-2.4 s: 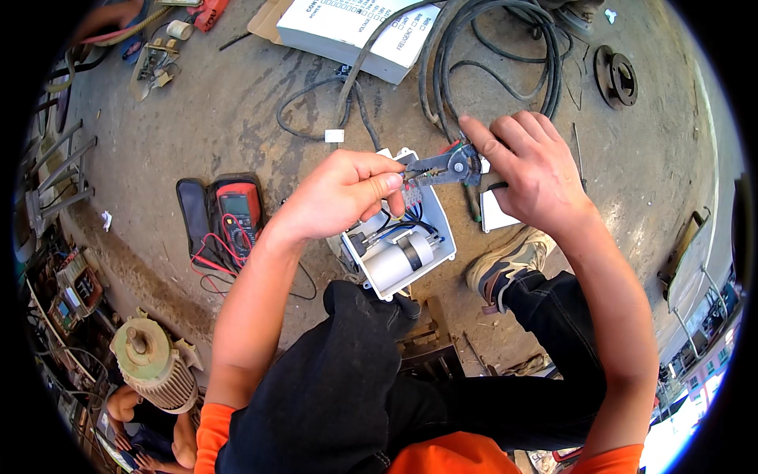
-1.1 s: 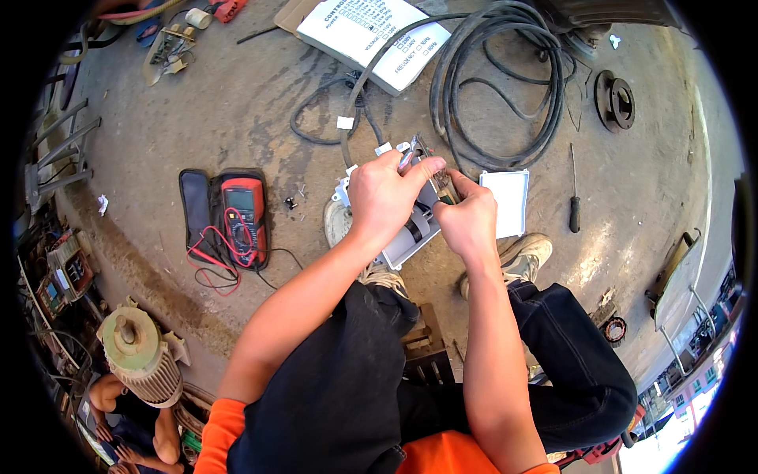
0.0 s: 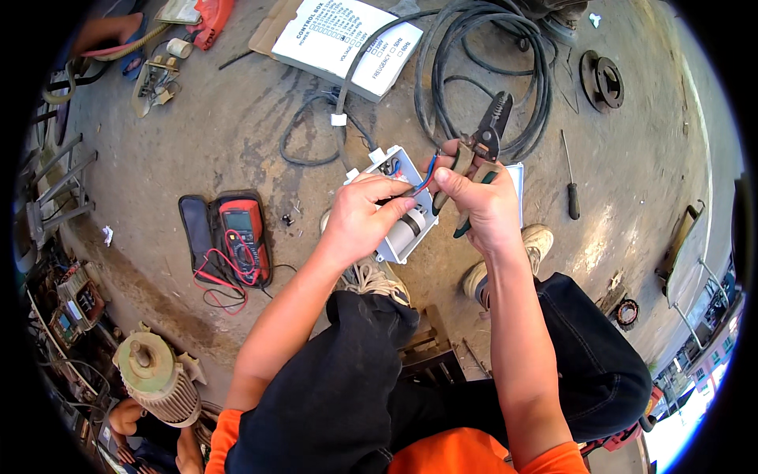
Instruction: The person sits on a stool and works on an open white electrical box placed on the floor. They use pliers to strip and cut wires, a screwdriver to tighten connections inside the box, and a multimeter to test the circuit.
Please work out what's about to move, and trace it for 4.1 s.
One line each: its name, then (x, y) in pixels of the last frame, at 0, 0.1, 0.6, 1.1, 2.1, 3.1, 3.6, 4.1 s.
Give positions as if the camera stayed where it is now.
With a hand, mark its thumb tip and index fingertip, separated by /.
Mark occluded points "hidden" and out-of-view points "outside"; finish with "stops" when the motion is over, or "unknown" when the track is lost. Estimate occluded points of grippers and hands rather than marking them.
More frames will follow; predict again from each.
wire stripper pliers: (481, 152) (473, 151) (455, 247) (419, 265) (407, 217) (402, 215) (413, 218) (436, 220)
left hand: (407, 202)/(409, 186) (407, 205)/(410, 187) (410, 173)/(419, 186) (402, 209)/(402, 204) (395, 203)/(387, 203) (405, 192)/(385, 189) (412, 178)/(391, 184) (310, 184)/(303, 177)
right hand: (441, 164)/(444, 145) (429, 174)/(439, 150) (421, 253)/(426, 223) (405, 274)/(397, 244) (432, 243)/(421, 200) (418, 236)/(418, 206) (429, 239)/(433, 214) (418, 232)/(415, 207)

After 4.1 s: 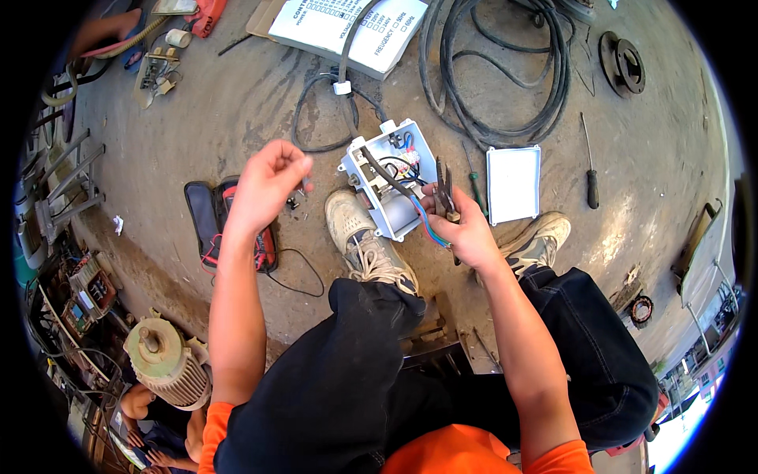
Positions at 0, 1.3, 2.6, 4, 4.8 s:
wire stripper pliers: (447, 204) hidden (468, 230) stops
white electrical box: (393, 179) (396, 171) (421, 163) (419, 168) (419, 168)
long black cable with white tag: (342, 88) (326, 16) (341, 46) (339, 33) (339, 32)
left hand: (311, 166)/(305, 159) (420, 97)/(371, 102) (365, 162)/(379, 139) (390, 168)/(390, 165) (394, 162)/(399, 157)
right hand: (428, 216)/(425, 190) (398, 225)/(432, 190) (414, 181)/(408, 173) (407, 178)/(407, 177) (420, 170)/(420, 160)

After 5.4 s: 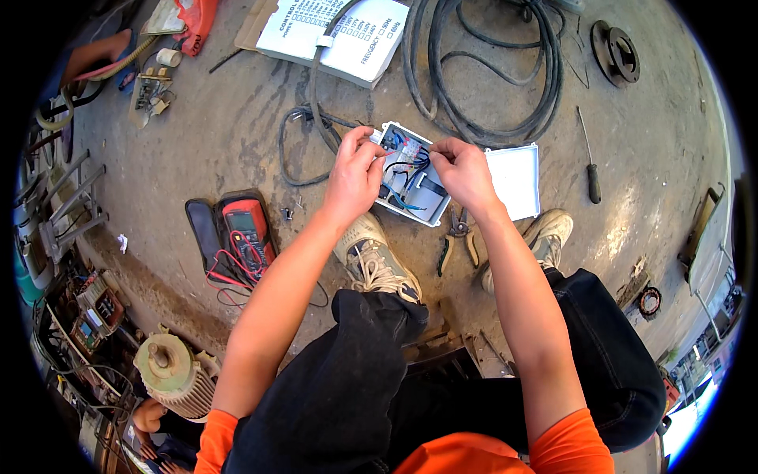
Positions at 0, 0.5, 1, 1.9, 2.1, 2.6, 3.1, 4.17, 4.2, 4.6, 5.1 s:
white electrical box: (413, 175) (413, 175) (405, 187) stops
green-handled screwdriver: (475, 189) (475, 189) (475, 189) (470, 187) (470, 186) (446, 177) (404, 182) (378, 175) (387, 173) (378, 174) (385, 175)
left hand: (382, 158)/(381, 151) (381, 160)/(381, 153) (387, 169)/(393, 162) (389, 172)/(384, 166) (389, 171)/(384, 165) (392, 170)/(383, 169) (395, 168)/(386, 167) (398, 172)/(391, 167) (398, 172)/(391, 167) (399, 172)/(390, 164) (394, 176)/(387, 170)
right hand: (432, 155)/(430, 148) (408, 169)/(407, 166) (397, 199)/(398, 190) (445, 163)/(451, 166) (474, 205)/(487, 206) (476, 189)/(484, 173) (438, 179)/(449, 171) (430, 172)/(427, 160) (435, 174)/(430, 160) (426, 171)/(423, 153) (420, 170)/(429, 155)

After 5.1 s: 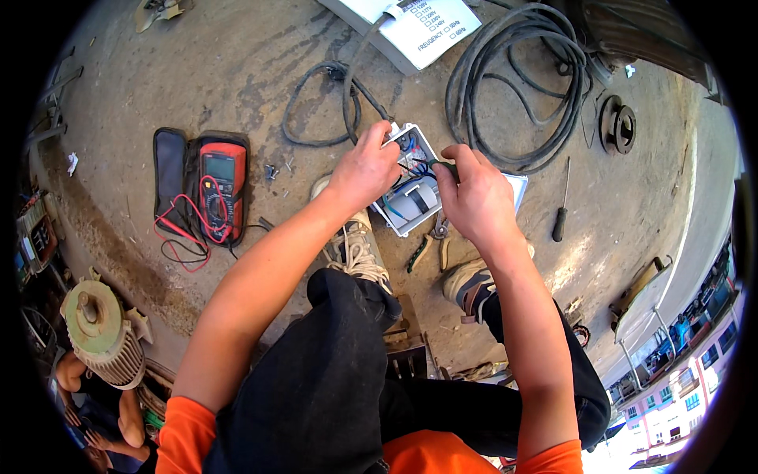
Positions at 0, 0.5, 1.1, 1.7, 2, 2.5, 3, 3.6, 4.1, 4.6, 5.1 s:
green-handled screwdriver: (441, 167) (439, 164) (433, 165) (433, 167) (435, 167) (438, 170) (437, 168) (439, 164) (438, 163) (454, 142) (442, 137)
right hand: (437, 169)/(448, 158) (435, 167)/(442, 158) (439, 165)/(444, 156) (438, 169)/(453, 169) (443, 168)/(456, 170) (441, 176)/(450, 167) (448, 168)/(457, 170) (448, 173)/(448, 160) (443, 173)/(450, 155) (460, 124)/(468, 129) (449, 116)/(457, 133)

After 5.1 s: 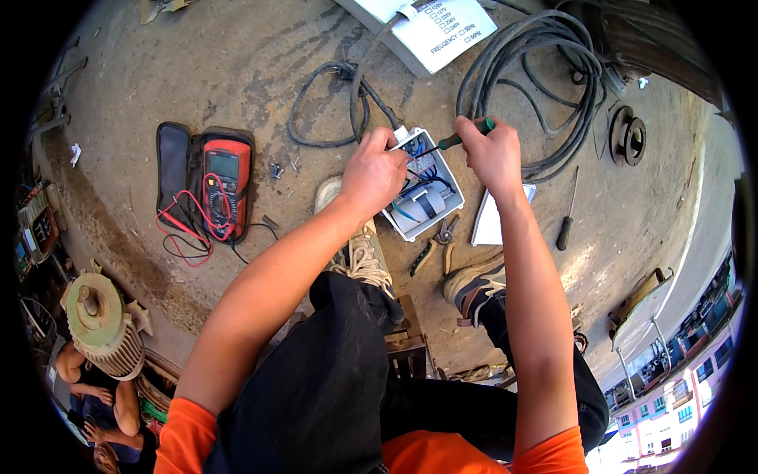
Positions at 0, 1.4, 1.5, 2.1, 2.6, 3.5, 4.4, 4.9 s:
green-handled screwdriver: (451, 141) (435, 185) (433, 186) (451, 178) (448, 197) (431, 214) (437, 203) (438, 192)
left hand: (403, 165)/(402, 162) (401, 174)/(402, 166) (403, 174)/(404, 166) (407, 180)/(407, 174) (401, 176)/(400, 169) (404, 184)/(400, 175) (402, 178)/(396, 172) (403, 175)/(401, 169)
right hand: (460, 121)/(468, 138) (423, 178)/(427, 167) (424, 179)/(427, 171) (425, 174)/(425, 180) (429, 187)/(431, 185) (410, 201)/(410, 193) (419, 192)/(422, 194) (425, 183)/(426, 168)

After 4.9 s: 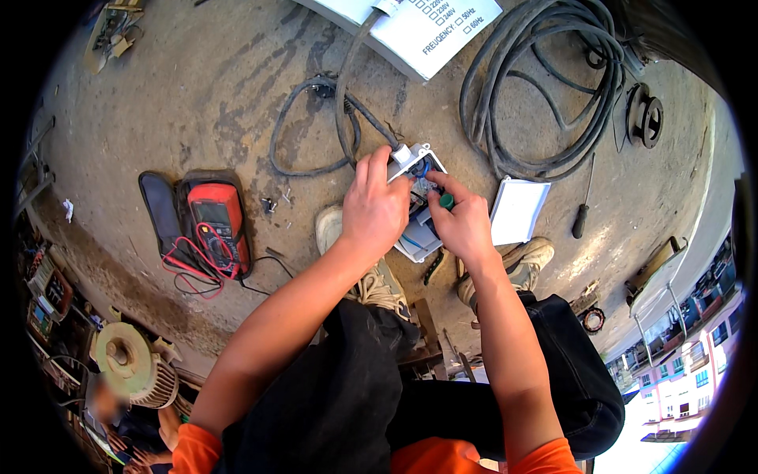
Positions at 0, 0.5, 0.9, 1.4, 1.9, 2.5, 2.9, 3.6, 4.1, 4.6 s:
green-handled screwdriver: (445, 200) (437, 193) (430, 202) (420, 202) (464, 210) (459, 203) (457, 202) (455, 207) (448, 200) (444, 198)
long black cable with white tag: (385, 6) (380, 10) (379, 9) (377, 11) (371, 11) (370, 9) (372, 9) (374, 9) stops
left hand: (406, 187)/(402, 179) (404, 189)/(403, 178) (397, 194)/(396, 186) (403, 200)/(398, 195) (399, 193)/(389, 190) (401, 187)/(387, 182) (405, 185)/(394, 181) (406, 186)/(400, 178) (405, 184)/(404, 171) (401, 184)/(404, 171)
right hand: (430, 193)/(430, 174) (428, 192)/(428, 175) (417, 194)/(421, 179) (413, 187)/(414, 184) (448, 197)/(455, 183) (444, 191)/(454, 176) (440, 192)/(453, 177) (438, 195)/(448, 183) (432, 192)/(436, 181) (432, 190)/(433, 175)

